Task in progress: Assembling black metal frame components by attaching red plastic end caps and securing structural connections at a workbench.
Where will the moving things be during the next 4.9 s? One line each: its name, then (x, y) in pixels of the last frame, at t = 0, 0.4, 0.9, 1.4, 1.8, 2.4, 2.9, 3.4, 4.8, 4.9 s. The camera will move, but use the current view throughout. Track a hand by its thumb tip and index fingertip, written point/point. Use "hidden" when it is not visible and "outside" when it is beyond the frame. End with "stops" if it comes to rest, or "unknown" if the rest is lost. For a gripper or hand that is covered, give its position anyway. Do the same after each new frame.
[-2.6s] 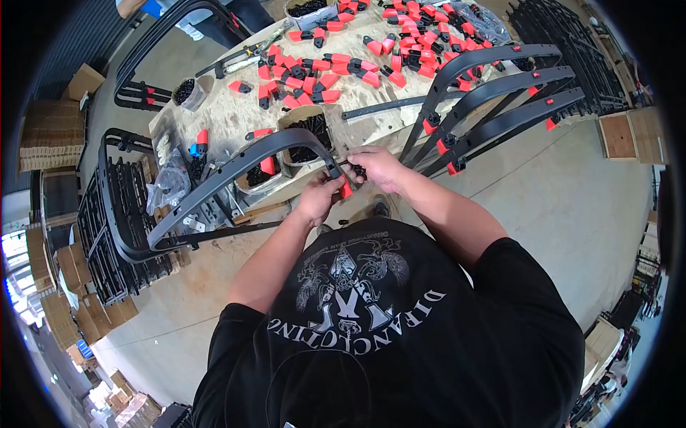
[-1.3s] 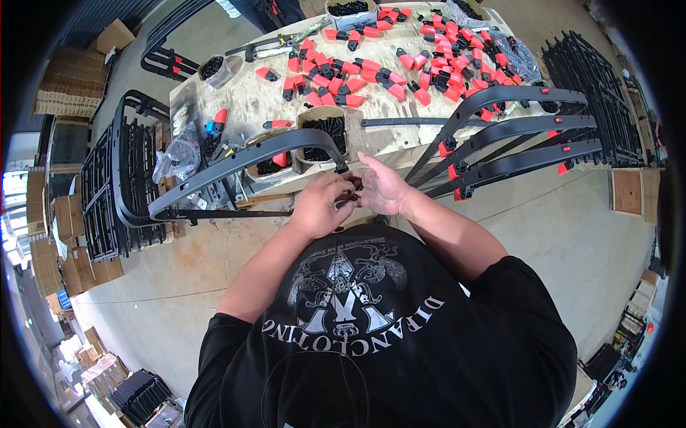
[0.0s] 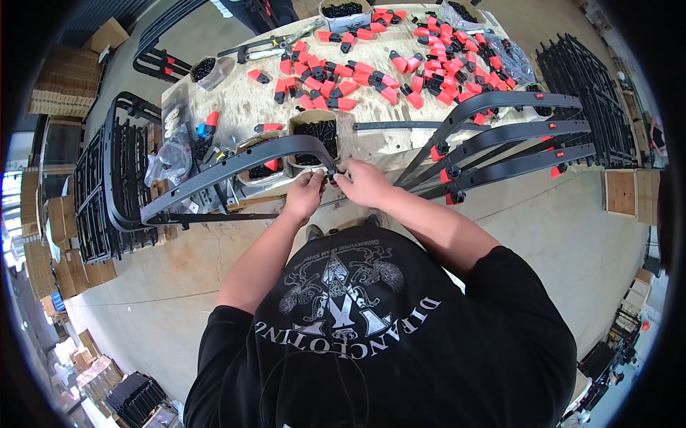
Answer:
red and black plastic end cap: (271, 165) (271, 165) (271, 165) (271, 165) (271, 165) hidden hidden (288, 218) (202, 235) (200, 236)
left hand: (320, 170)/(325, 183) (322, 169)/(321, 183) (321, 179)/(322, 178) (321, 168)/(324, 176) (323, 170)/(324, 180) (302, 162)/(301, 164) (271, 153)/(265, 154) (290, 227)/(289, 217) (183, 228)/(186, 228) (184, 227)/(187, 229)

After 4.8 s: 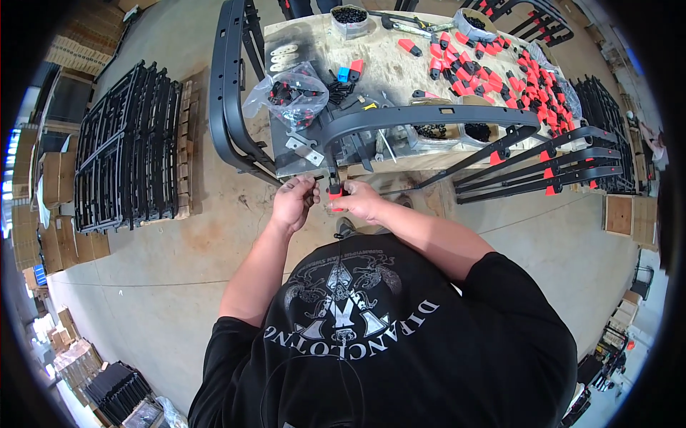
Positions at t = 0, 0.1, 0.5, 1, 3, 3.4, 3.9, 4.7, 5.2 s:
red and black plastic end cap: (334, 193) (334, 192) (336, 190) (337, 189) (342, 179) stops
left hand: (310, 178)/(314, 180) (313, 178)/(317, 181) (312, 174)/(316, 177) (314, 172)/(319, 174) (345, 196)/(340, 187) (341, 198)/(338, 188) (334, 189)/(328, 183) (327, 177)/(319, 184) (328, 177)/(320, 183)
right hand: (329, 205)/(332, 195) (329, 202)/(331, 194) (330, 194)/(330, 188) (330, 193)/(330, 188) (350, 188)/(342, 193) (346, 187)/(340, 191) (343, 181)/(341, 180) (339, 172)/(340, 174) (337, 164)/(342, 180)

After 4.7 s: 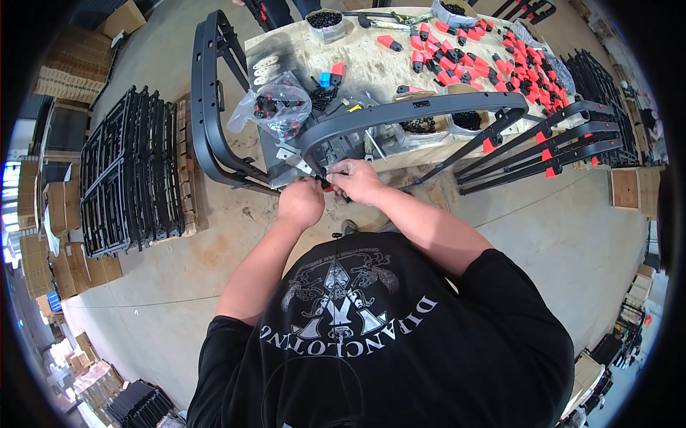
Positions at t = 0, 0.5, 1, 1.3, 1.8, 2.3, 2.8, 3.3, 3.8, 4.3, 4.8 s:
yellow and black T-handle hex key: (355, 108) (355, 108) (355, 108) (355, 108) (355, 108) (355, 108) (355, 108) (376, 141) (375, 192) (363, 234) (288, 207)
metal ratchet wrench: hidden hidden hidden hidden hidden hidden hidden (393, 181) (398, 204) (428, 182) (431, 185)
left hand: (318, 183)/(312, 190) (319, 183)/(313, 189) (318, 184)/(313, 189) (319, 183)/(313, 189) (318, 184)/(313, 190) (317, 183)/(314, 190) (319, 183)/(314, 191) (318, 186)/(311, 191) (371, 194)/(369, 181) (351, 237)/(343, 218) (293, 196)/(285, 193)
right hand: (329, 177)/(331, 179) (327, 169)/(333, 184) (328, 171)/(333, 188) (328, 167)/(331, 181) (328, 171)/(329, 179) (328, 168)/(329, 172) (370, 143)/(376, 134) (398, 174)/(392, 181) (405, 215)/(400, 197) (438, 198)/(440, 184) (422, 195)/(421, 189)

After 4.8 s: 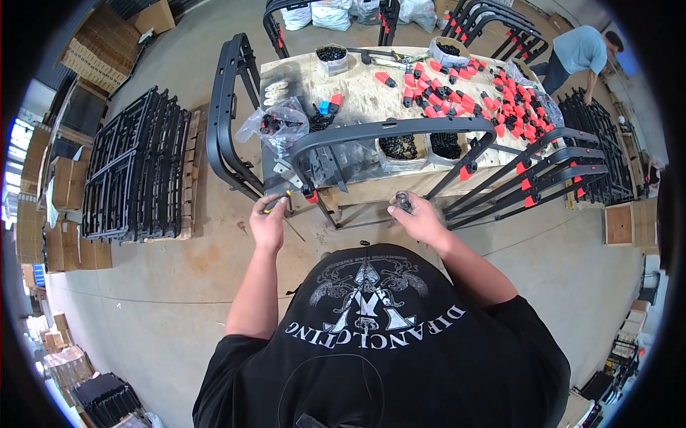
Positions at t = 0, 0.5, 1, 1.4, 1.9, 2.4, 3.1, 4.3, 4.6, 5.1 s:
yellow and black T-handle hex key: (274, 205) (273, 198) (276, 195) (280, 195) (284, 194) (281, 195) (287, 193) (288, 190) (286, 191) (280, 195)
metal ratchet wrench: (403, 202) (384, 225) (383, 230) (367, 227) (334, 200) (316, 219) (323, 202) (325, 201) (325, 203) (321, 218)
left hand: (281, 201)/(275, 197) (291, 192)/(286, 192) (293, 195)/(289, 189) (297, 193)/(293, 187) stops
right hand: (394, 210)/(394, 205) (379, 233)/(381, 230) (376, 238)/(381, 236) (363, 236)/(368, 237) (327, 212)/(330, 211) (309, 211)/(310, 214) (317, 210)/(323, 211) (317, 209)/(324, 210) (319, 214)/(326, 214) (316, 217)/(322, 219)

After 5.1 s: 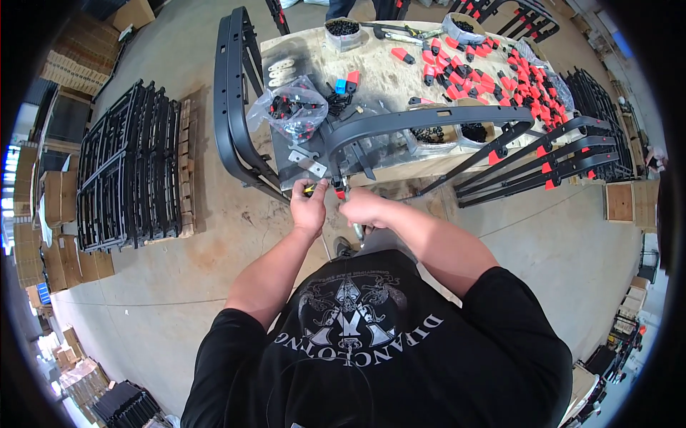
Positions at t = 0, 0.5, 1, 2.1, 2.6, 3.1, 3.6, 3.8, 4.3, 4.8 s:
yellow and black T-handle hex key: (310, 189) (315, 187) (316, 187) (309, 190) (313, 189) (312, 189) (309, 188) (307, 184) (282, 198) (491, 179)
metal ratchet wrench: (353, 211) (355, 205) (353, 195) (355, 206) (352, 202) (396, 202) (455, 230) (451, 223) (489, 225) (499, 183)
left hand: (325, 180)/(317, 181) (329, 179)/(321, 182) (329, 179)/(321, 181) (324, 181)/(307, 177) (334, 198)/(329, 200) (335, 189)/(326, 194) (328, 186)/(323, 192) (325, 183)/(320, 187) (289, 193)/(292, 198) (490, 190)/(486, 177)
right hand: (348, 210)/(353, 212) (345, 205)/(355, 205) (351, 204)/(359, 200) (349, 222)/(356, 211) (346, 220)/(359, 206) (387, 212)/(388, 206) (447, 241)/(448, 237) (448, 237)/(447, 237) (490, 235)/(486, 234) (505, 196)/(494, 187)

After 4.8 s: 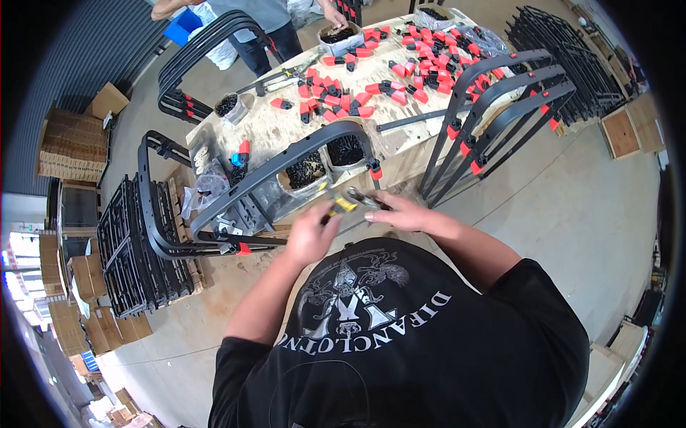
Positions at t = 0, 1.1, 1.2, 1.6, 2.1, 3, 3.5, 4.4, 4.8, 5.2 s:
yellow and black T-handle hex key: (338, 207) (395, 158) (390, 156) (391, 157) (387, 155) (392, 154) (399, 154) stops
metal ratchet wrench: (368, 200) (361, 196) (363, 196) (367, 196) (369, 186) (378, 198) (384, 199) (386, 191) (369, 175) (378, 185)
left hand: (336, 220)/(332, 207) (371, 184)/(358, 174) (373, 182)/(361, 174) (372, 177)/(365, 175) (368, 175)/(375, 176) (384, 194)/(380, 195) (389, 186)/(389, 191) (382, 191)/(373, 195) (386, 179)/(387, 187) (387, 183)/(386, 192)
right hand: (372, 214)/(370, 204) (401, 149)/(397, 151) (398, 147)/(394, 149) (392, 149)/(388, 157) (388, 150)/(390, 153) (387, 153)/(394, 155) (384, 156)/(400, 156) stops

